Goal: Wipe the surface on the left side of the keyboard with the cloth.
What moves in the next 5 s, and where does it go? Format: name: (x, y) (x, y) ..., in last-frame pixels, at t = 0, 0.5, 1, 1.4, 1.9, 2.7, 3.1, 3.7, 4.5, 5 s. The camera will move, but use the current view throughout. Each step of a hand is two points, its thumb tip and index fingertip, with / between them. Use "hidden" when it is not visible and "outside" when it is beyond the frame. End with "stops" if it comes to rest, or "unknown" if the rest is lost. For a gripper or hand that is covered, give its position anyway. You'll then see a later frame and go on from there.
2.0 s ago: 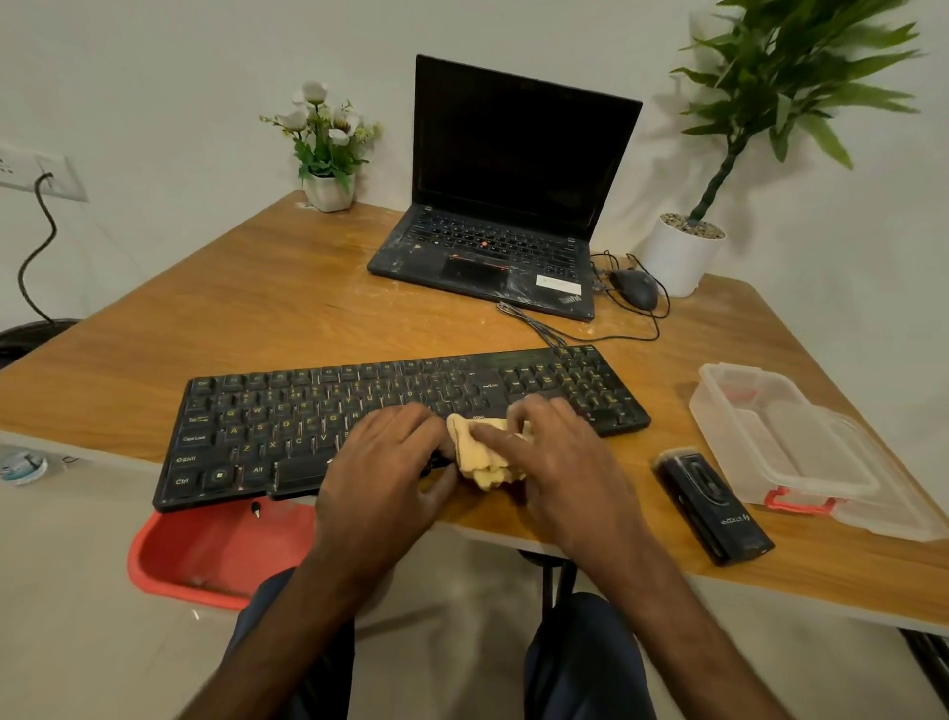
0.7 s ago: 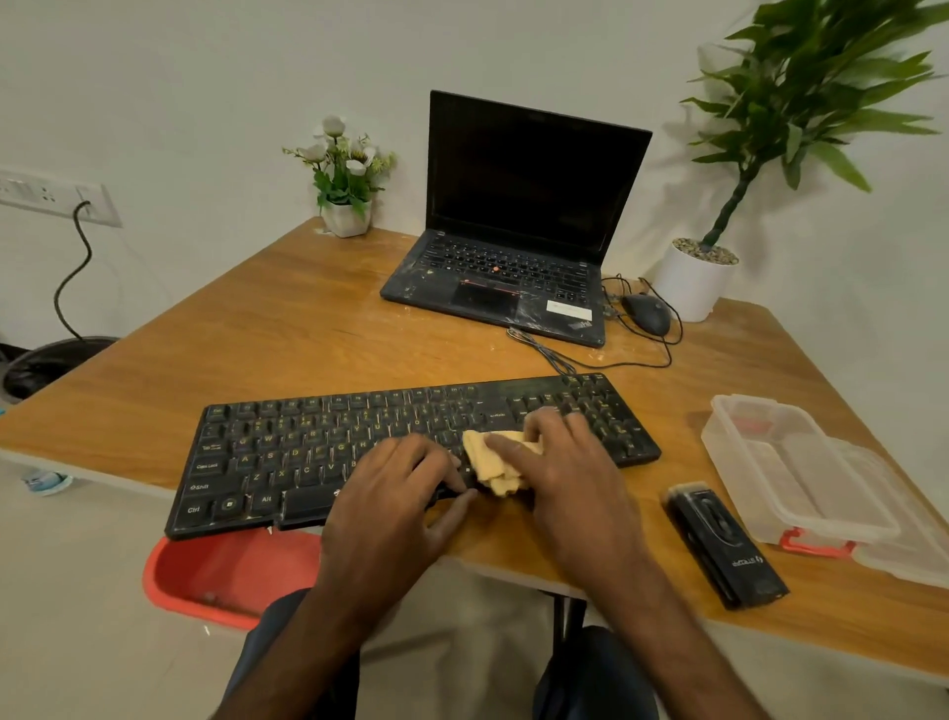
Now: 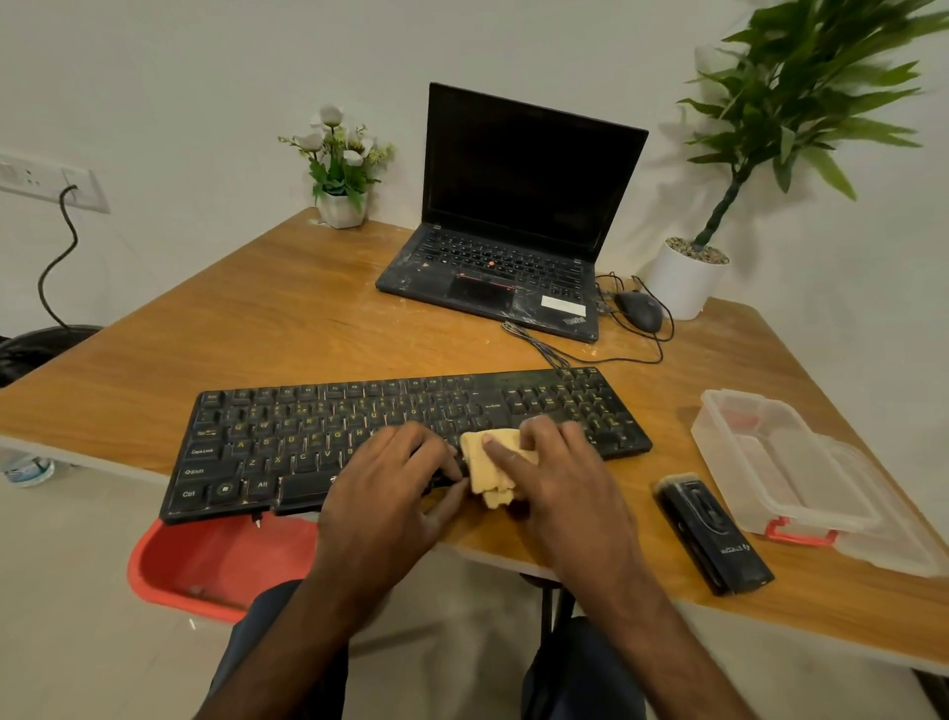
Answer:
yellow cloth: (494, 463) (502, 388) (484, 390) (478, 392) (476, 402) (468, 376) (472, 380) (480, 359) (456, 382) (462, 387)
right hand: (518, 509)/(496, 442) (520, 387)/(498, 342) (507, 394)/(474, 357) (491, 400)/(469, 356) (493, 413)/(465, 373) (480, 377)/(462, 345) (487, 381)/(463, 350) (497, 362)/(472, 330) (469, 378)/(441, 346) (478, 390)/(452, 353)

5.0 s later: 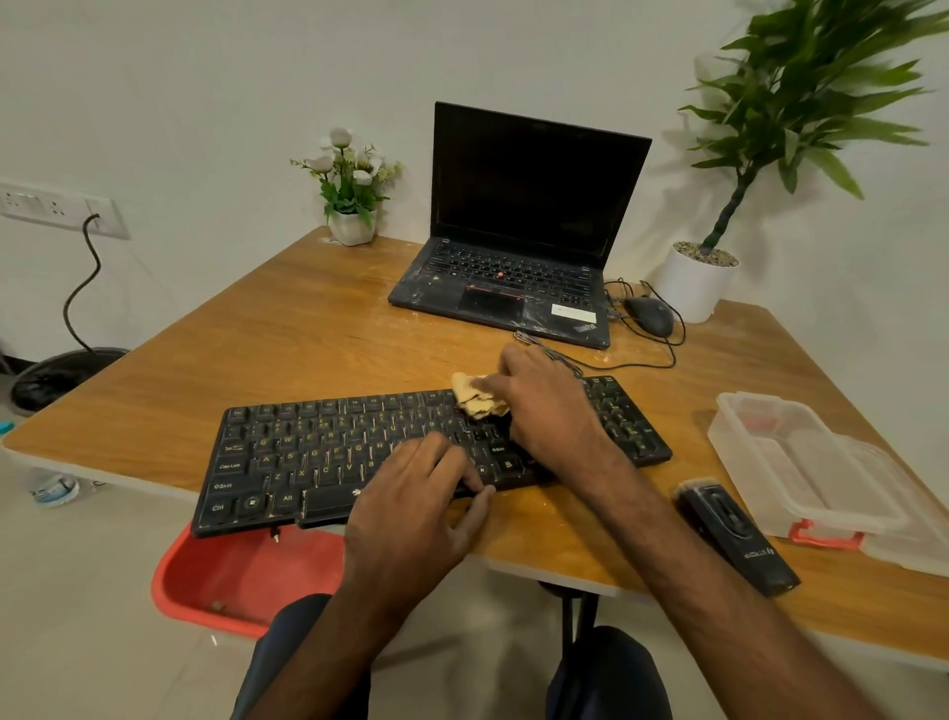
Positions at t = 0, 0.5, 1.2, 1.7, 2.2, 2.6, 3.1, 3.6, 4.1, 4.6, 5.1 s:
yellow cloth: (477, 396) (458, 400) (448, 408) (466, 390) (436, 397) (435, 399) (438, 396) (453, 407) (439, 388) (486, 381) (492, 388)
right hand: (493, 398)/(466, 363) (471, 399)/(446, 366) (464, 408)/(431, 375) (473, 385)/(446, 354) (446, 406)/(418, 379) (449, 383)/(407, 362) (455, 388)/(416, 363) (483, 392)/(431, 388) (459, 371)/(417, 354) (505, 381)/(472, 352) (508, 390)/(482, 355)

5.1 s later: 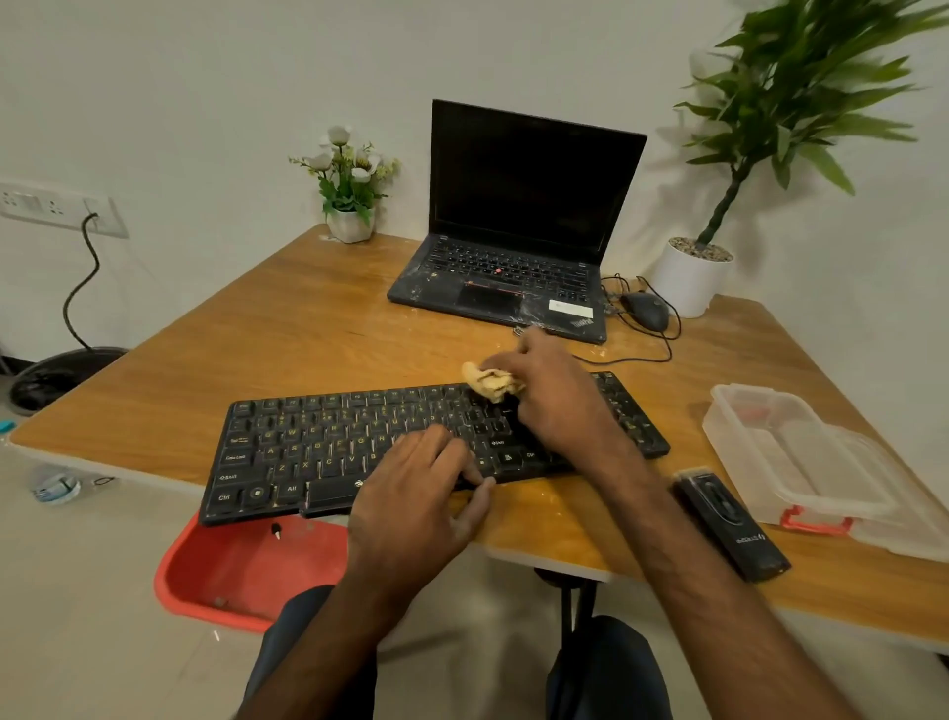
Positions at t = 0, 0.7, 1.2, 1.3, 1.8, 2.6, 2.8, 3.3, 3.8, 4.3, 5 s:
yellow cloth: (491, 382) (468, 410) (495, 399) (483, 411) (497, 444) (516, 448) (493, 443) (478, 426) (497, 403) (470, 457) (478, 389)
black external keyboard: (445, 442) (446, 442) (447, 441) (445, 442) (445, 443) (446, 442) (445, 441) (446, 443) (456, 440) (481, 436) (487, 430)
left hand: (489, 478)/(469, 478) (486, 481)/(468, 479) (489, 479)/(470, 479) (489, 479)/(468, 479) (488, 480)/(469, 479) (488, 483)/(469, 479) (487, 483)/(468, 480) (487, 481)/(466, 481) (488, 496)/(479, 474) (428, 506)/(399, 384) (440, 513)/(412, 373)
right hand: (506, 384)/(481, 349) (493, 409)/(453, 378) (515, 405)/(484, 366) (500, 417)/(467, 379) (516, 440)/(473, 414) (546, 469)/(514, 421) (512, 460)/(484, 418) (495, 434)/(461, 397) (532, 409)/(503, 380) (507, 473)/(464, 434) (501, 393)/(482, 368)

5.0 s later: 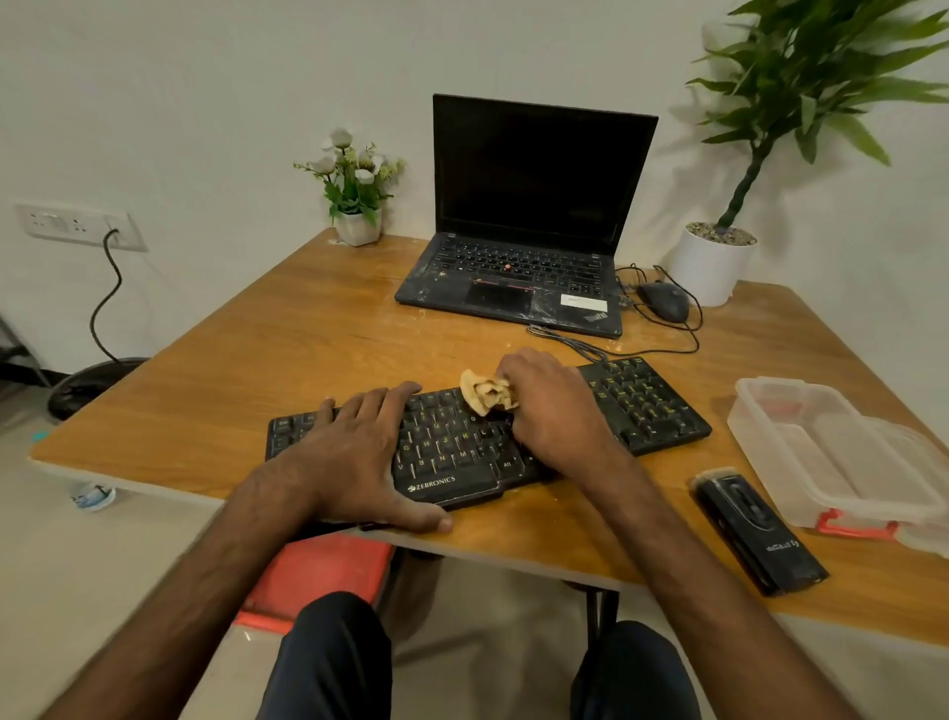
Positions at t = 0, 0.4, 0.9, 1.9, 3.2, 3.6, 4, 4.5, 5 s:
yellow cloth: (486, 392) (515, 439) (503, 441) (500, 456) (531, 448) (515, 463) (496, 482) (566, 449) (598, 424)
black external keyboard: (495, 435) (497, 434) (495, 435) (501, 440) (523, 423) stops
left hand: (448, 523)/(418, 378) (444, 524)/(409, 385) (438, 527)/(405, 375) (361, 555)/(338, 386) (376, 529)/(361, 386) (375, 530)/(361, 395) (374, 530)/(362, 400) stops
right hand: (510, 395)/(490, 370) (535, 451)/(514, 402) (528, 457)/(506, 406) (532, 501)/(515, 453) (552, 464)/(542, 407) (541, 481)/(516, 429) (525, 509)/(494, 455) (584, 469)/(570, 416) (613, 455)/(610, 403)

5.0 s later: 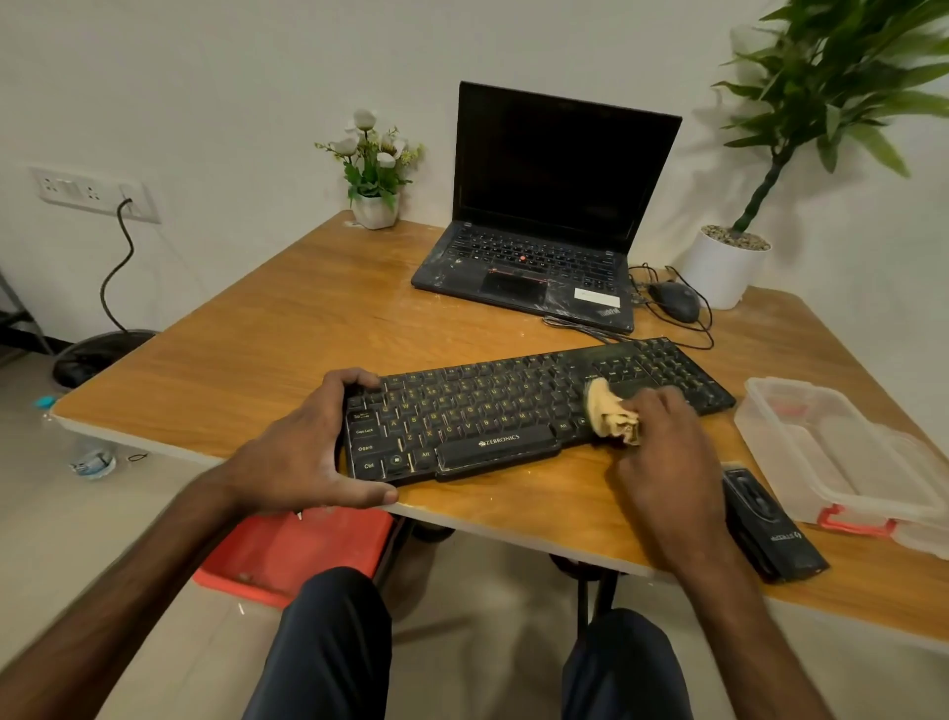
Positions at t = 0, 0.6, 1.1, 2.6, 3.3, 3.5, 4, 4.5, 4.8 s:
yellow cloth: (609, 413) (562, 418) (477, 438) (447, 487) (369, 477) (394, 444) (374, 439) stops
right hand: (623, 443)/(623, 393) (580, 450)/(573, 402) (497, 451)/(487, 404) (477, 523)/(447, 476) (395, 496)/(371, 457) (432, 439)/(397, 415) (415, 419)/(361, 415) (406, 411)/(353, 406) (414, 426)/(356, 432)

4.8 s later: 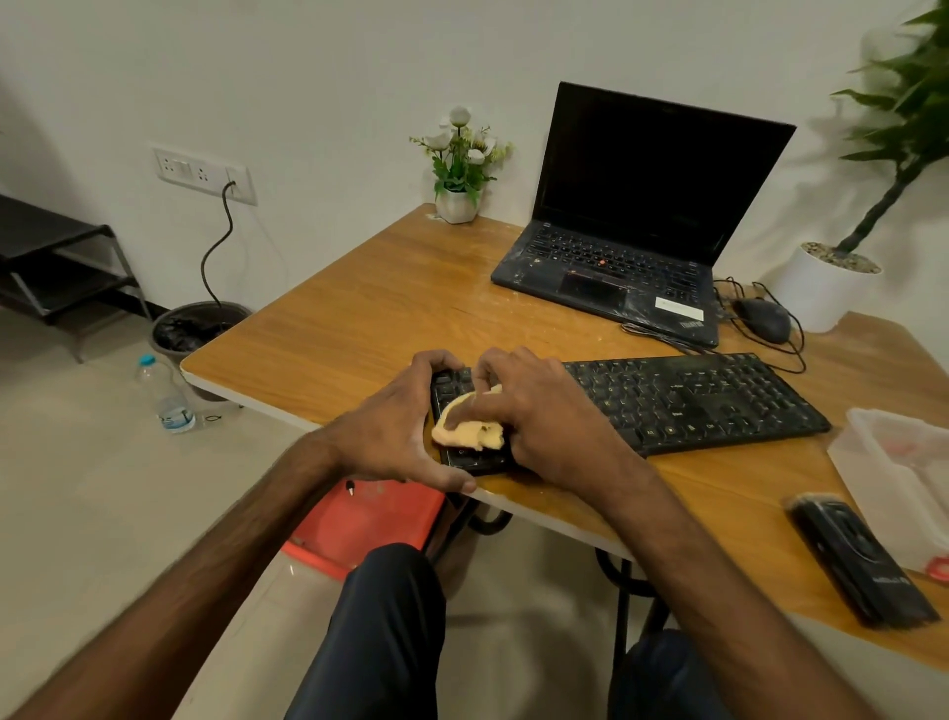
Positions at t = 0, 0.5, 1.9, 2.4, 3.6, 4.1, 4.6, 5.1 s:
yellow cloth: (467, 425) (544, 430) (574, 398) (579, 399) (481, 397) (525, 386) (525, 386) (551, 394)
right hand: (503, 417)/(448, 416) (569, 443)/(530, 393) (581, 422)/(582, 369) (592, 418)/(588, 364) (497, 409)/(496, 366) (533, 408)/(539, 367) (549, 393)/(525, 351) (569, 404)/(551, 358)

